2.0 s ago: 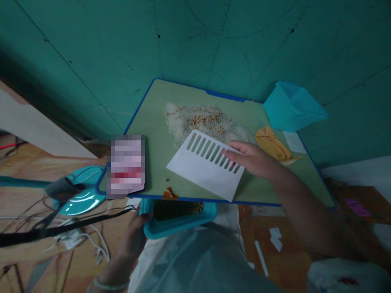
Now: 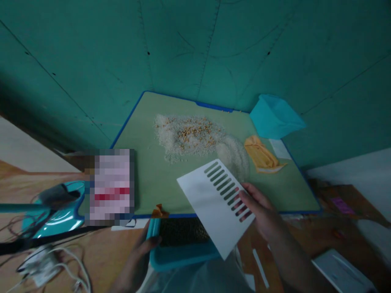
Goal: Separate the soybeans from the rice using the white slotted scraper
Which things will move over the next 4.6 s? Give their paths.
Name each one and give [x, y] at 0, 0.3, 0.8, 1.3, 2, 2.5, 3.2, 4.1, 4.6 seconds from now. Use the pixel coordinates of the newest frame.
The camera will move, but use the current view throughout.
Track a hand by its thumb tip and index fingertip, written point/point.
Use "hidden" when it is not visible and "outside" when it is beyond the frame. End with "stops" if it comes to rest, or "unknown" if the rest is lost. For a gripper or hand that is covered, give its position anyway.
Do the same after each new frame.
white slotted scraper: [218, 205] [245, 189] [236, 118] [205, 118] [198, 128] [193, 131] [192, 135] [197, 151] [197, 160]
blue tray with beans: [183, 242] [195, 238] [197, 233] [195, 232] [197, 234] stops
small cluster of soybeans: hidden hidden hidden hidden [214, 156] [212, 157] [212, 157] [212, 170] [212, 179]
left hand: [159, 234]/[161, 213] [167, 226]/[169, 213] [169, 222]/[170, 211] [166, 220]/[165, 207] [169, 223]/[170, 213] unknown
right hand: [236, 190]/[235, 192] [262, 185]/[262, 183] [256, 121]/[252, 119] [219, 115]/[215, 114] [213, 124]/[208, 121] [205, 126]/[199, 123] [205, 129]/[197, 125] [210, 145]/[201, 141] [211, 154]/[202, 151]

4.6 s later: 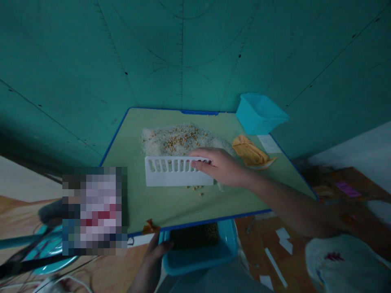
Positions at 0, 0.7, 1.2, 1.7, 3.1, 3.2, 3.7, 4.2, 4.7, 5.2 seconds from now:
white slotted scraper: [179, 172] [180, 193] [186, 197] [194, 182] [189, 196] [189, 197] [210, 158] [236, 165] [225, 165] [181, 139]
small cluster of soybeans: [197, 189] [198, 201] [203, 205] [203, 207] hidden hidden hidden hidden hidden hidden
right hand: [192, 164]/[184, 162] [197, 182]/[191, 181] [202, 185]/[196, 185] [203, 168]/[199, 165] [197, 181]/[195, 178] [197, 181]/[195, 179] [227, 155]/[227, 154] [245, 155]/[245, 155] [234, 154]/[235, 155] [189, 127]/[187, 128]

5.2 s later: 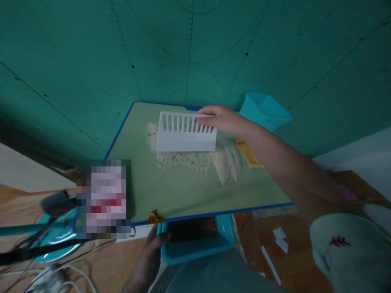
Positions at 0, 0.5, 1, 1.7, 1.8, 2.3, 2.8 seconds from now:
white slotted scraper: [187, 133] [179, 137] [179, 137] [178, 147] [178, 147] [178, 142] [178, 147]
right hand: [196, 122]/[194, 122] [185, 125]/[184, 127] [185, 125]/[184, 127] [184, 135]/[182, 136] [185, 135]/[183, 135] [185, 131]/[183, 131] [185, 134]/[182, 135]

